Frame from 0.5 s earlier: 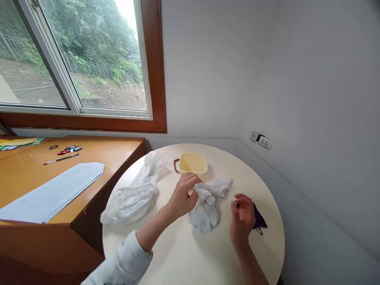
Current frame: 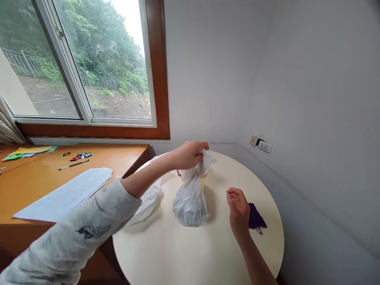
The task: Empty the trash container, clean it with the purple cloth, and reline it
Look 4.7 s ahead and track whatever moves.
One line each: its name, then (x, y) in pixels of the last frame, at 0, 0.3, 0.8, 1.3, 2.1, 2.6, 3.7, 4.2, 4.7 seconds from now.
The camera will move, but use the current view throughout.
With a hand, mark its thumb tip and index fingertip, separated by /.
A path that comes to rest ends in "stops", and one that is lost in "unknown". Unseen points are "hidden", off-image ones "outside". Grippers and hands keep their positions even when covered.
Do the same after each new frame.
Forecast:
white plastic bag holding crumpled paper: (192, 196) (196, 171) (183, 150) (188, 136) (194, 138) (189, 151) (193, 166) (187, 174) (191, 186)
small pale yellow trash container: (204, 179) (204, 179) (204, 179) (204, 179) (204, 179) (204, 179) (204, 179) (197, 177) (200, 194)
left hand: (198, 156)/(208, 156) (193, 138)/(198, 140) (188, 109)/(188, 109) (191, 108)/(192, 106) (193, 113)/(196, 112) (189, 132)/(193, 132) (186, 152)/(191, 145) (190, 183)/(191, 174) (186, 188)/(186, 187)
right hand: (228, 195)/(228, 193) (224, 196)/(223, 195) (209, 201)/(207, 195) (205, 207)/(203, 200) (204, 210)/(201, 202) (203, 210)/(200, 202) (206, 206)/(202, 201) (201, 190)/(206, 175) unknown

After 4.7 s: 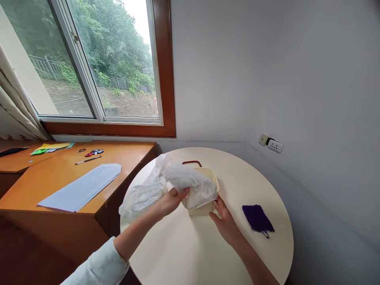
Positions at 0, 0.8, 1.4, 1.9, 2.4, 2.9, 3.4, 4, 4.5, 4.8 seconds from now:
white plastic bag holding crumpled paper: (194, 184) (202, 151) (210, 142) (201, 151) (196, 184) (191, 174) (204, 163) (206, 171) (205, 180) (198, 188)
small pale yellow trash container: (202, 194) (202, 204) stops
left hand: (189, 187)/(190, 185) (193, 137)/(200, 145) (201, 116)/(206, 126) unknown

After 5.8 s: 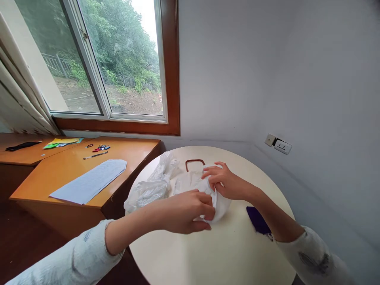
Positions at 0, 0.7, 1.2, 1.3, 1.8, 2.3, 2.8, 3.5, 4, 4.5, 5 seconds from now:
white plastic bag holding crumpled paper: (202, 190) (211, 196) (207, 194) (209, 193) (208, 191) (206, 189) (206, 191) (206, 189) (206, 198) (208, 200) (209, 201)
small pale yellow trash container: (208, 204) (208, 204) (208, 204) (208, 204) (208, 204) (208, 204) (208, 204) (212, 183) (210, 192) (214, 194) (216, 192)
left hand: (208, 229)/(207, 229) (196, 182)/(192, 171) (195, 174)/(189, 185) (195, 176)/(190, 187) (193, 171)/(192, 180) (188, 167)/(186, 177) (184, 172)/(183, 174) (193, 162)/(201, 168) (192, 182)/(197, 183) (195, 193)/(199, 194) (198, 181)/(204, 180)
right hand: (220, 182)/(214, 193) (244, 210)/(239, 217) (223, 200)/(227, 209) (224, 197)/(229, 206) (221, 195)/(222, 203) (222, 204)/(223, 212) (221, 215)/(221, 221) (225, 183)/(220, 179) (225, 183)/(216, 181) (228, 184)/(223, 184) (230, 182)/(216, 178)

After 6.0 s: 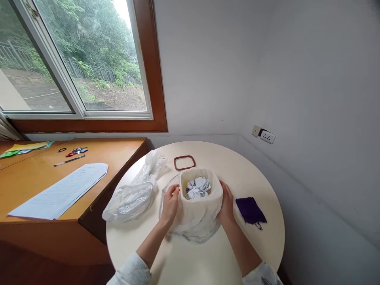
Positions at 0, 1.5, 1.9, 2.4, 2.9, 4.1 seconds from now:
white plastic bag holding crumpled paper: (198, 206) (196, 220) (197, 220) (199, 221) (198, 217) (198, 213)
small pale yellow trash container: (200, 201) (200, 208) (201, 209) (202, 209) (202, 207) (201, 201)
left hand: (178, 184)/(182, 183) (192, 203)/(192, 205) (195, 204)/(192, 206) (197, 208)/(190, 207) (180, 179)/(188, 170) (176, 187)/(179, 184)
right hand: (222, 185)/(217, 181) (192, 175)/(191, 177) (206, 179)/(220, 179) (215, 182)/(223, 186) (232, 182)/(231, 173) (220, 183)/(219, 176)

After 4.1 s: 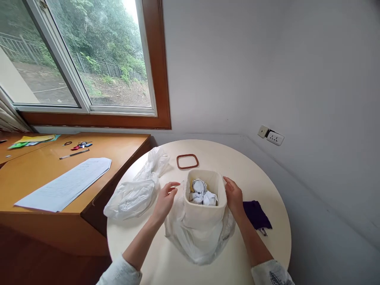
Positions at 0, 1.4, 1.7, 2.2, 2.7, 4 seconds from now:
brown container rim ring: (187, 162) (194, 147) (213, 163) (209, 186) (207, 184) (207, 184)
left hand: (178, 187)/(181, 184) (187, 158)/(189, 159) (197, 178)/(200, 180) (199, 202)/(202, 202) (198, 201)/(201, 200) (211, 216)/(218, 210)
right hand: (224, 185)/(223, 178) (227, 188)/(224, 181) (228, 188)/(224, 181) (227, 188)/(224, 182) (226, 188)/(223, 182) (223, 170)/(218, 162)

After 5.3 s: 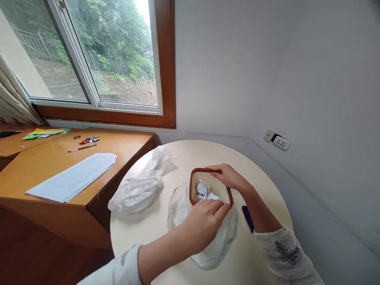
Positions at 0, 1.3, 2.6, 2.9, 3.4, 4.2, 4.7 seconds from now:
white plastic bag holding crumpled paper: (211, 226) (211, 226) (198, 197) (186, 180) (186, 165) (184, 160) (185, 164)
small pale yellow trash container: (210, 196) (210, 196) (199, 184) (192, 169) (188, 157) (185, 152) (186, 156)
brown container rim ring: (211, 188) (209, 190) (202, 170) (197, 158) (189, 149) (187, 144) (187, 144)
left hand: (222, 215)/(231, 208) (216, 213)/(213, 207) (176, 194)/(178, 190) (182, 202)/(185, 192) (187, 189)/(186, 179) (181, 185)/(182, 181) (186, 196)/(186, 198)
right hand: (212, 172)/(203, 170) (214, 173)/(207, 169) (209, 183)/(208, 180) (193, 169)/(193, 163) (182, 161)/(176, 150) (183, 156)/(181, 146) (262, 224)/(252, 214)

